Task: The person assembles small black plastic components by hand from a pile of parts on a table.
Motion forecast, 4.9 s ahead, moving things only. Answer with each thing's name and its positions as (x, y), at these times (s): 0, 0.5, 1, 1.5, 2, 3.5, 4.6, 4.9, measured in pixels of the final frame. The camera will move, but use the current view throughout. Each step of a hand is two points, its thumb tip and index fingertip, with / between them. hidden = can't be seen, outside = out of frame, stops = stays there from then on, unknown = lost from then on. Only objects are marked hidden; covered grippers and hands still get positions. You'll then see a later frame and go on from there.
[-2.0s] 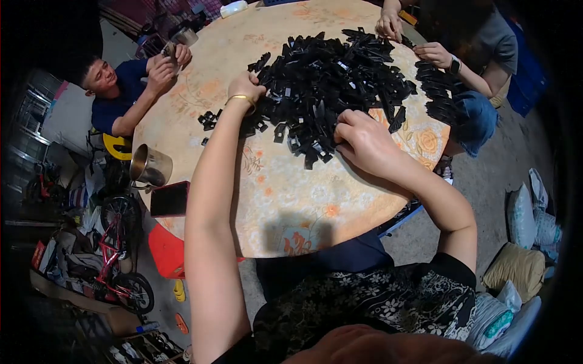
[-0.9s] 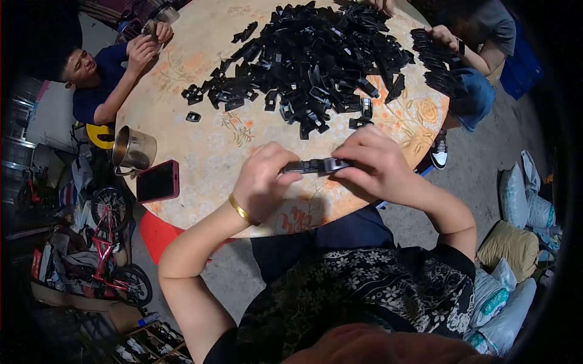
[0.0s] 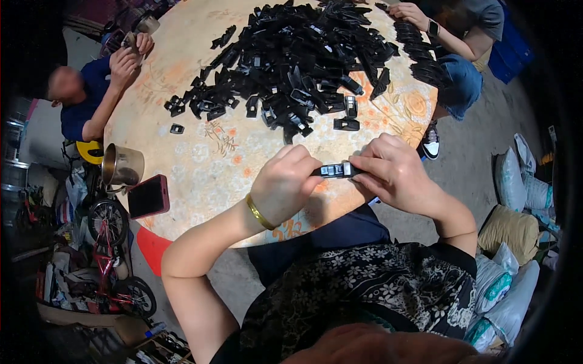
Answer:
long black plastic clip: (326, 170) (338, 198) hidden hidden hidden hidden hidden hidden
small black plastic cap: (349, 169) (351, 193) hidden hidden hidden hidden hidden hidden
long black plastic clip: (380, 84) (380, 84) (385, 82) (316, 150) (328, 157) hidden hidden hidden
small black plastic cap: (346, 124) (346, 124) (344, 123) (342, 123) (348, 151) hidden hidden hidden
long black plastic clip: hidden hidden hidden hidden hidden (226, 51) (342, 148) (354, 130)
left hand: (318, 179)/(319, 168) (339, 163)/(334, 150) (376, 88)/(376, 75) (305, 155)/(307, 147) (317, 166)/(317, 154) (232, 56)/(222, 47) (320, 152)/(329, 143) (336, 150)/(334, 138)
right hand: (363, 180)/(359, 163) (364, 198)/(357, 184) (397, 183)/(399, 170) (346, 129)/(344, 114) (353, 160)/(350, 142) (388, 146)/(386, 133) (379, 142)/(379, 125) (379, 139)/(379, 121)

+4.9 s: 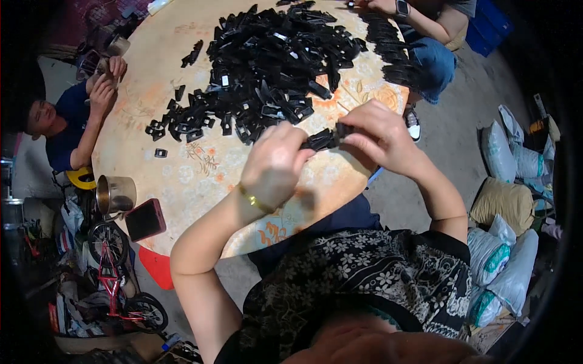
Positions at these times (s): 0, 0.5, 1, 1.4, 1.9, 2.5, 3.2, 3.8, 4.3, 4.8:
long black plastic clip: (319, 141) (320, 177) (315, 181) (313, 197) stops
small black plastic cap: (343, 131) (340, 172) (323, 181) hidden hidden hidden hidden hidden hidden hidden
long black plastic clip: hidden (278, 161) (275, 167) (275, 171) (300, 169) (303, 164) (305, 175) stops
small black plastic cap: hidden (320, 143) (320, 143) (316, 146) (328, 145) (324, 156) hidden hidden hidden hidden
small black plastic cap: hidden hidden hidden hidden hidden hidden hidden (307, 131) (313, 140) (302, 147)
left hand: (308, 156)/(304, 146) (307, 193)/(305, 178) (314, 192)/(310, 184) (280, 188)/(263, 171) (296, 178)/(307, 165) (299, 177)/(293, 165) (236, 74)/(216, 80) (290, 168)/(289, 155) (294, 161)/(285, 150) (296, 160)/(289, 153)
right hand: (349, 140)/(346, 123) (349, 179)/(340, 164) (335, 186)/(325, 171) (324, 165)/(316, 144) (332, 153)/(323, 137) (335, 163)/(324, 150) (309, 160)/(301, 132) (316, 130)/(303, 123) (321, 150)/(316, 135) (309, 154)/(304, 140)

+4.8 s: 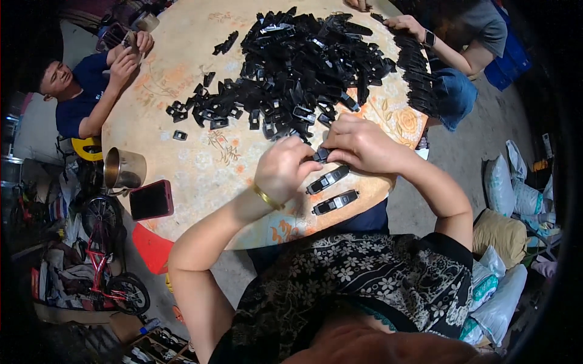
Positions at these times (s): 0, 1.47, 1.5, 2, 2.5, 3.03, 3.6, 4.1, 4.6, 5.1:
long black plastic clip: hidden (264, 122) (273, 132) (312, 157) (325, 184) (317, 181) (324, 195) (324, 195) (324, 195) (314, 195)
small black plastic cap: hidden (329, 122) (327, 123) (349, 156) (340, 148) (327, 178) hidden hidden hidden hidden
long black plastic clip: hidden hidden hidden (284, 138) (279, 146) (279, 146) (283, 143) (271, 159) (309, 165) (293, 175)
small black plastic cap: hidden hidden hidden hidden hidden hidden hidden (335, 150) (324, 162) hidden
left hand: (318, 165)/(311, 157) (263, 113)/(257, 101) (271, 128)/(266, 113) (296, 170)/(294, 162) (312, 182)/(324, 172) (313, 193)/(305, 181) (286, 158)/(280, 140) (265, 159)/(280, 141) (300, 172)/(298, 161) (287, 180)/(280, 158)
right hand: (331, 161)/(328, 147) (347, 140)/(348, 126) (339, 135)/(340, 122) (356, 151)/(348, 145) (342, 162)/(345, 137) (334, 187)/(321, 174) (301, 148)/(307, 139) (344, 156)/(340, 144) (336, 168)/(330, 156) (318, 210)/(304, 173)

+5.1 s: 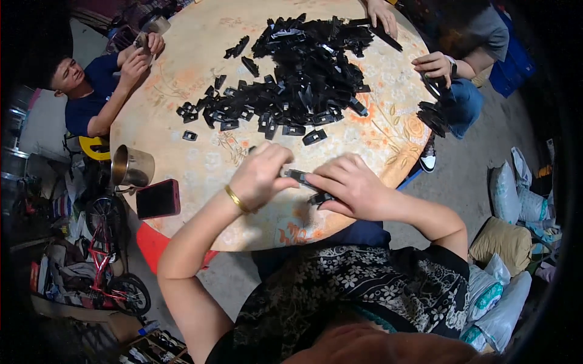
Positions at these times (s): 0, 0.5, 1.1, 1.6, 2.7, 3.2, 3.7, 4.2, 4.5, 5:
long black plastic clip: (321, 197) (411, 192) hidden hidden hidden hidden hidden hidden hidden hidden
long black plastic clip: (301, 177) (410, 180) hidden hidden hidden hidden hidden hidden hidden hidden
long black plastic clip: (250, 66) (250, 60) (305, 163) (308, 168) (314, 173) (350, 175) stops
small black plastic cap: (314, 137) (314, 137) (311, 138) (339, 153) (324, 173) hidden hidden hidden hidden hidden
long black plastic clip: hidden hidden hidden hidden hidden hidden (296, 111) (295, 171) (303, 164) (310, 165)
small black plastic cap: hidden hidden hidden hidden hidden hidden hidden (343, 144) (323, 150) (325, 162)
left hand: (294, 182)/(287, 160) (264, 62)/(244, 67) (299, 164)/(299, 155) (307, 176)/(317, 163) (310, 180)/(305, 172) (283, 67)/(286, 51) (302, 118)/(299, 105) (297, 161)/(306, 146) (300, 170)/(299, 158) (310, 173)/(304, 164)
right hand: (325, 213)/(312, 175) (399, 195)/(414, 174) (333, 152)/(331, 136) (343, 163)/(338, 144) (331, 181)/(328, 166) (341, 133)/(348, 117) (336, 122)/(341, 108) (351, 151)/(338, 132) (326, 164)/(320, 146) (333, 167)/(326, 155)

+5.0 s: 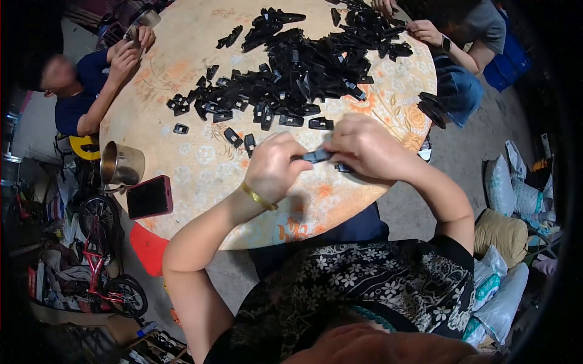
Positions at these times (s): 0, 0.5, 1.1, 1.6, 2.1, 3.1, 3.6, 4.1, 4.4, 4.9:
long black plastic clip: (315, 157) (323, 166) (323, 166) (323, 166) (323, 166) hidden hidden hidden hidden hidden
long black plastic clip: hidden hidden (298, 90) (323, 149) (323, 148) hidden hidden hidden hidden hidden
small black plastic cap: hidden (339, 135) (355, 119) (341, 143) hidden hidden hidden hidden hidden hidden
long black plastic clip: hidden hidden hidden hidden hidden hidden (327, 157) (315, 157) (320, 157) (323, 173)
small black plastic cap: (321, 124) (321, 124) (321, 124) (321, 124) (321, 124) (321, 124) (315, 121) (334, 151) (325, 153) hidden
left hand: (309, 165)/(303, 156) (297, 79)/(280, 75) (278, 98)/(276, 87) (311, 158)/(312, 147) (311, 151)/(311, 143) (256, 66)/(247, 69) (307, 166)/(303, 155) (306, 164)/(301, 154) (316, 166)/(307, 156) (295, 41)/(275, 19)
right hand: (334, 159)/(327, 146) (341, 145)/(332, 129) (357, 130)/(355, 115) (351, 150)/(344, 136) (331, 173)/(319, 140) (405, 157)/(405, 154) (322, 128)/(314, 112) (340, 160)/(334, 142) (333, 164)/(328, 148) (313, 133)/(309, 105)

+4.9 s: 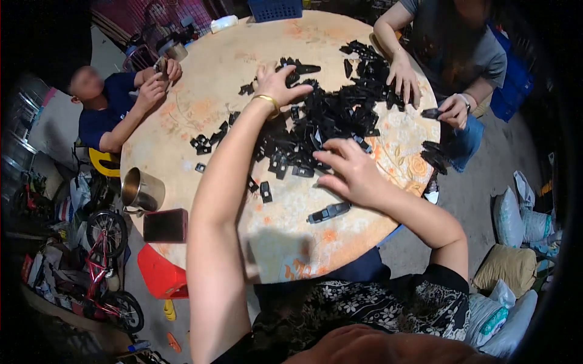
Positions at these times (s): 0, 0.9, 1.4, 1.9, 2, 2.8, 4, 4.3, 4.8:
long black plastic clip: (329, 213) (329, 213) (329, 213) (329, 213) (317, 230) hidden hidden hidden hidden
long black plastic clip: hidden hidden (318, 189) (312, 205) (311, 202) (320, 217) (326, 226) stops
small black plastic cap: hidden (322, 185) (333, 179) (328, 226) (326, 235) (336, 213) hidden hidden hidden
long black plastic clip: hidden hidden hidden hidden hidden hidden hidden (253, 165) (291, 203)
small black plastic cap: hidden hidden hidden hidden hidden (303, 172) (299, 173) (307, 191) (308, 197)
left hand: (310, 93)/(293, 70) (291, 115)/(284, 107) (307, 207)/(312, 201) (306, 203)/(318, 185) (303, 203)/(318, 190) (313, 225)/(311, 213) (254, 121)/(246, 120) (260, 171)/(247, 141) (289, 210)/(285, 201)
right hand: (323, 183)/(320, 157) (327, 187)/(319, 177) (338, 185)/(336, 172) (338, 234)/(335, 217) (338, 242)/(332, 227) (346, 219)/(344, 204) (308, 172)/(302, 158) (310, 189)/(308, 181) (319, 199)/(314, 186)

